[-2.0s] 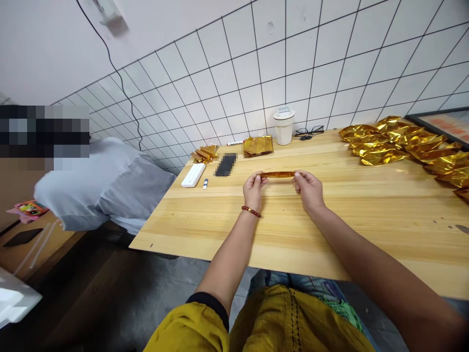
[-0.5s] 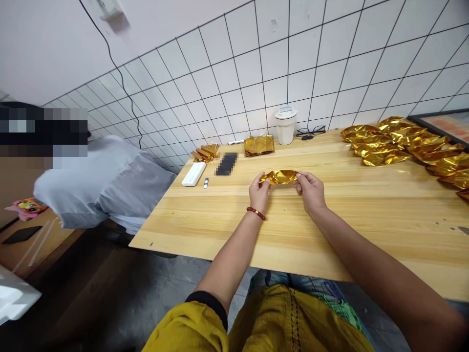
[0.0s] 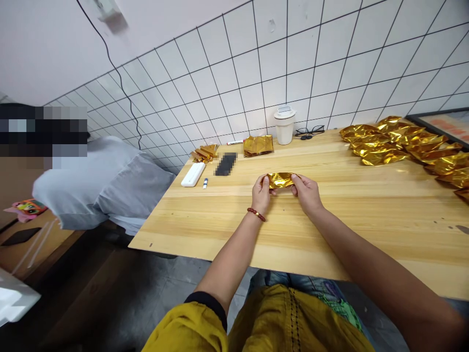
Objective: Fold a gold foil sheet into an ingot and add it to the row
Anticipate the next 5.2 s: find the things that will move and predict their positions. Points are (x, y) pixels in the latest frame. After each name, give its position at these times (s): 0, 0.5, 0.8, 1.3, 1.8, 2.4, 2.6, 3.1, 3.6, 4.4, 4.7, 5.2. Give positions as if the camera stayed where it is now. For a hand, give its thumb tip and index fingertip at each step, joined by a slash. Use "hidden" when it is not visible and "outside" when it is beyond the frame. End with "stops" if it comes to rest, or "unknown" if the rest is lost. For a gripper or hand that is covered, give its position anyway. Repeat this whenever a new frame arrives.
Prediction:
folded gold foil sheet: (281, 180) (278, 181) (281, 180) (282, 180) (282, 180) (272, 174) (282, 181) (281, 182) (276, 183) (284, 179) (276, 180) (278, 180)
left hand: (269, 173)/(272, 176) (266, 173)/(270, 174) (268, 173)/(272, 175) (270, 174)/(274, 173) (268, 174)/(272, 171) (274, 177)/(272, 173) (280, 184)/(276, 179) (272, 174)/(278, 173) (263, 171)/(269, 172) (274, 175)/(277, 174) (266, 172)/(270, 173) (270, 175)/(273, 176)
right hand: (292, 174)/(286, 179) (289, 177)/(287, 179) (293, 176)/(294, 179) (290, 175)/(289, 178) (293, 173)/(287, 176) (279, 184)/(282, 174) (285, 178)/(288, 170) (289, 175)/(284, 180) (285, 178)/(280, 182) (293, 172)/(288, 179) (285, 178)/(280, 179) (287, 177)/(280, 182)

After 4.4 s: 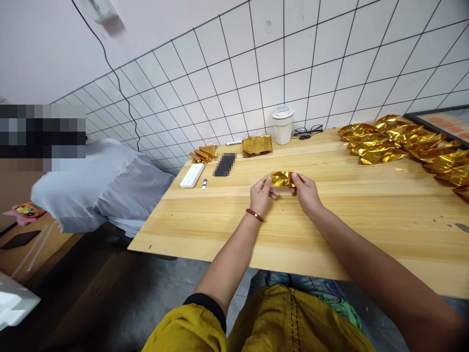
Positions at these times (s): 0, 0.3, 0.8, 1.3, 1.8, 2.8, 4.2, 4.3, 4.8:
folded gold foil sheet: (282, 179) (274, 180) (276, 181) (275, 182) (280, 179) (275, 182) (271, 190) (275, 195) (289, 181)
left hand: (273, 175)/(275, 174) (264, 173)/(269, 173) (269, 175)/(271, 176) (269, 175)/(274, 175) (268, 174)/(271, 175) (267, 174)/(270, 172) (274, 177)/(275, 177) (283, 184)/(282, 187) (279, 181)/(273, 171)
right hand: (292, 172)/(286, 179) (284, 179)/(279, 179) (286, 177)/(279, 182) (284, 179)/(278, 184) (293, 172)/(288, 179) (285, 178)/(280, 188) (282, 180)/(282, 173) (279, 183)/(281, 173) (298, 171)/(303, 175)

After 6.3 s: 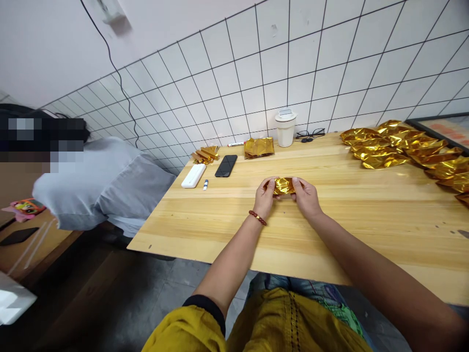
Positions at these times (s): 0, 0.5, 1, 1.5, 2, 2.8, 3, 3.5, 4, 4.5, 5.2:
folded gold foil sheet: (283, 186) (282, 184) (279, 182) (280, 183) (282, 183) (276, 182) (270, 181) (278, 183) (295, 182) (292, 184) (291, 181)
right hand: (293, 177)/(285, 181) (294, 177)/(284, 182) (289, 178)/(290, 181) (291, 178)/(292, 183) (289, 180)/(294, 179) (286, 184)/(292, 182) (280, 188)/(286, 185) (288, 180)/(288, 181) (287, 186)/(292, 174) (299, 178)/(292, 175) (298, 176)/(295, 180)

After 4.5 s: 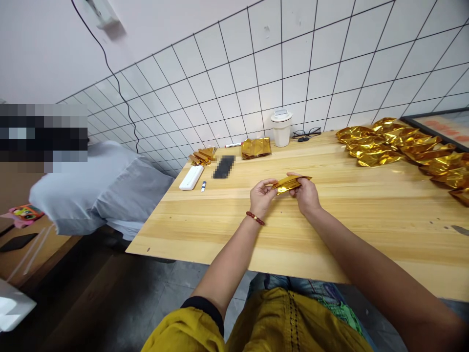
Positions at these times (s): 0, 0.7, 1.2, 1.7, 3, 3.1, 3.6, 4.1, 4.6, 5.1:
folded gold foil sheet: (289, 184) (287, 181) (279, 181) (278, 181) (273, 184) (273, 184) (274, 184) (281, 184) stops
left hand: (282, 188)/(276, 182) (283, 189)/(276, 179) (279, 184)/(272, 180) (276, 183)/(271, 184) (273, 183)/(244, 168) (274, 183)/(247, 168) (270, 183)/(264, 176) (279, 187)/(278, 181) (269, 187)/(272, 181) (266, 184)/(269, 177)
right hand: (295, 177)/(289, 175) (294, 175)/(292, 180) (289, 175)/(289, 181) (288, 175)/(289, 183) (284, 181)/(281, 178) (284, 180)/(281, 178) (283, 181)/(283, 178) (285, 182)/(285, 178) (291, 182)/(285, 178) (293, 183)/(285, 180)

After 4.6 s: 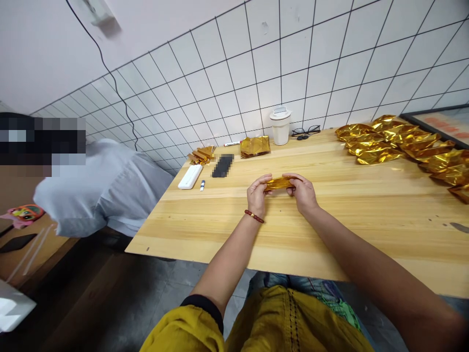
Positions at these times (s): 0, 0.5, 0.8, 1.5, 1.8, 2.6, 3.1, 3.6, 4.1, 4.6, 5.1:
folded gold foil sheet: (278, 183) (278, 183) (276, 181) (275, 182) (277, 181) (281, 183) (276, 179) (275, 196) (279, 179) (273, 177) (274, 180)
left hand: (268, 186)/(271, 180) (265, 182)/(267, 175) (262, 180)/(266, 176) (264, 175)/(266, 174) (265, 175)/(267, 172) (272, 178)/(273, 172) (264, 175)/(264, 174) (275, 182)/(273, 180) (280, 185)/(268, 172) (268, 181)/(265, 177) (269, 183)/(268, 178)
right hand: (290, 180)/(284, 177) (292, 182)/(284, 179) (289, 180)/(282, 178) (287, 174)/(279, 176) (290, 173)/(281, 174) (294, 171)/(282, 175) (294, 171)/(281, 181) (276, 183)/(277, 175) (285, 177)/(286, 173) (289, 176)/(288, 176) (289, 173)/(289, 175)

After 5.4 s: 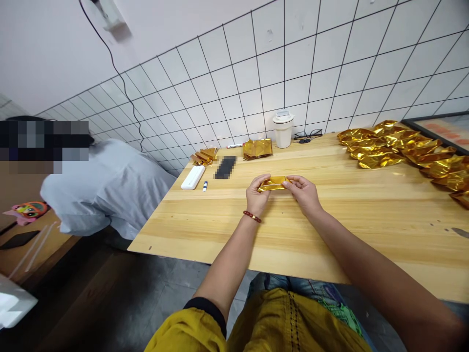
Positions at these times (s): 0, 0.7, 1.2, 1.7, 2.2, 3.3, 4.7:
left hand: (273, 186)/(271, 176) (272, 181)/(269, 179) (273, 181)/(271, 173) (271, 180)/(276, 176) (269, 178)/(273, 174) (285, 187)/(271, 172) (274, 179)/(270, 172)

